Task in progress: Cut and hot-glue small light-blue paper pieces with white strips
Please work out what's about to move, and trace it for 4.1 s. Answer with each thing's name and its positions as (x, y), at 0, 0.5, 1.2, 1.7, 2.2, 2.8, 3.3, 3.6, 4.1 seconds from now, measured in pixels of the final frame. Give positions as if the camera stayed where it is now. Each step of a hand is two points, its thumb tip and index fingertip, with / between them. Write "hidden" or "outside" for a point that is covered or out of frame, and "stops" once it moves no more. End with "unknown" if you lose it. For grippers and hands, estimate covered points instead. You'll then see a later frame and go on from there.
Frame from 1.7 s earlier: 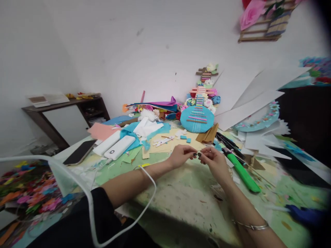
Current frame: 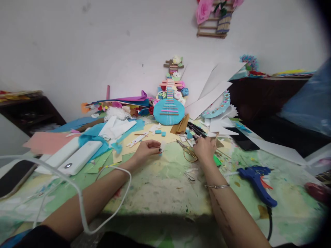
small white foam piece: hidden hidden hidden (185, 130) (181, 131) (161, 143) (174, 131) (172, 128) (161, 139)
small light-blue paper piece: (151, 150) (151, 150) (151, 150) (151, 150) (145, 148) (136, 145) stops
left hand: (162, 150)/(161, 146) (149, 140)/(149, 138) (129, 135)/(130, 132) (155, 150)/(159, 142) (145, 142)/(148, 143) (162, 148)/(164, 148) (150, 140)/(152, 142) (159, 145)/(157, 144) (164, 150)/(162, 152)
right hand: (199, 145)/(195, 141) (203, 134)/(202, 133) (194, 139)/(191, 140) (188, 135)/(189, 135) (185, 133)/(179, 134) (168, 145)/(161, 148) (178, 134)/(171, 138) (175, 133)/(168, 135) (163, 143)/(159, 139)

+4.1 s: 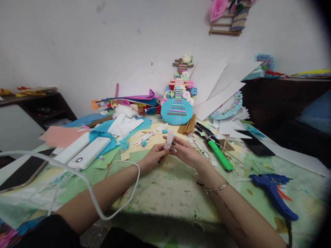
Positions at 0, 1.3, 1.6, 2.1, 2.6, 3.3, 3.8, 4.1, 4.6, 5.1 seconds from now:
small white foam piece: (170, 138) (167, 143) (170, 144) (188, 132) (196, 130) (192, 130) (187, 133) (180, 137) (177, 137) (180, 136)
left hand: (173, 151)/(170, 152) (168, 147)/(168, 157) (170, 150)/(171, 159) (148, 135)/(149, 139) (157, 146)/(157, 148) (165, 146)/(170, 149) (156, 155)/(158, 157) (130, 136)/(135, 134) (163, 134)/(165, 135) (169, 139)/(171, 136)
right hand: (173, 143)/(168, 139) (169, 149)/(173, 149) (171, 148)/(171, 147) (185, 137)/(185, 135) (193, 133)/(195, 131) (189, 134)/(191, 132) (185, 138)/(187, 136) (179, 143)/(179, 135) (175, 142)/(178, 140) (178, 141)/(180, 139)

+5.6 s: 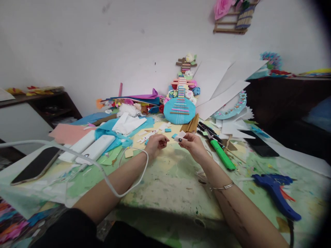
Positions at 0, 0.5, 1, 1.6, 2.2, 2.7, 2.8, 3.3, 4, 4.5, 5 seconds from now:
left hand: (167, 140)/(168, 140) (169, 142)/(172, 139) (170, 141)/(171, 138) (165, 143)/(169, 136) (171, 139)/(168, 139) (171, 140)/(163, 141) (171, 138)/(164, 140) (166, 140)/(163, 138) (161, 142)/(159, 139) (173, 139)/(173, 137) (175, 142)/(176, 139)

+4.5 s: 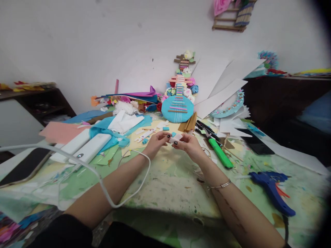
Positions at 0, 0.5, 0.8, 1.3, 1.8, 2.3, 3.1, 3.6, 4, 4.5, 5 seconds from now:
small white foam piece: (175, 138) (174, 138) (173, 139) (174, 138) (174, 137) (173, 138) (167, 148) (166, 149) (167, 149) (169, 135) (171, 142)
left hand: (171, 138)/(171, 136) (174, 141)/(174, 137) (172, 140)/(174, 137) (172, 140)/(170, 139) (172, 140)/(169, 139) (173, 142)/(171, 136) (170, 141)/(172, 149) (170, 147)/(168, 154) (171, 144)/(165, 153) (167, 132)/(164, 141) (171, 141)/(168, 144)
right hand: (175, 143)/(176, 141) (175, 144)/(176, 137) (175, 144)/(175, 135) (176, 143)/(176, 137) (176, 140)/(177, 134) (176, 140)/(178, 131) (173, 147)/(169, 141) (173, 146)/(169, 142) (175, 145)/(170, 143) (178, 137)/(177, 129) (173, 144)/(171, 141)

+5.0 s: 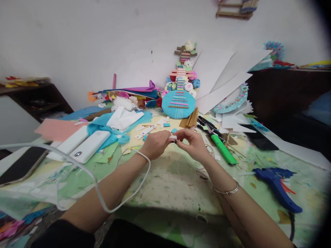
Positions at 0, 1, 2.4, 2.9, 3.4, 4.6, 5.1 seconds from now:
green utility knife: (222, 148) (222, 148) (182, 143) (180, 147) (189, 131) (187, 135) (188, 134)
small white foam piece: (173, 138) (171, 143) (166, 138) (167, 138) (168, 127) (167, 136) (166, 136)
left hand: (174, 138)/(170, 140) (172, 145)/(173, 142) (168, 139)/(166, 141) (167, 139)/(166, 141) (170, 128)/(170, 129) (169, 131)/(172, 134) (168, 132)/(170, 134)
right hand: (176, 141)/(173, 138) (177, 146)/(175, 145) (181, 146)/(179, 147) (179, 150)/(176, 142) (185, 136)/(181, 125) (181, 136)/(182, 138) (182, 136)/(182, 137)

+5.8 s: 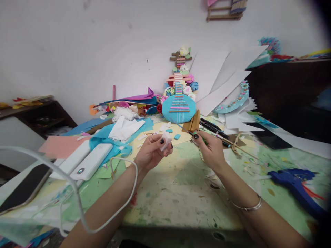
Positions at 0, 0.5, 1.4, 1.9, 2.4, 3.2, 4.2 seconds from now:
green utility knife: (200, 138) (193, 147) stops
small white foam piece: (165, 142) (172, 150) (171, 151) (173, 154) (173, 154) (175, 155) (175, 157)
left hand: (166, 139)/(167, 146) (176, 151)/(177, 154) (173, 151)/(172, 158) (177, 153)/(181, 155) (175, 153)/(177, 158) (177, 155)/(179, 158) (177, 156)/(181, 159)
right hand: (195, 136)/(195, 143) (186, 150)/(194, 154) stops

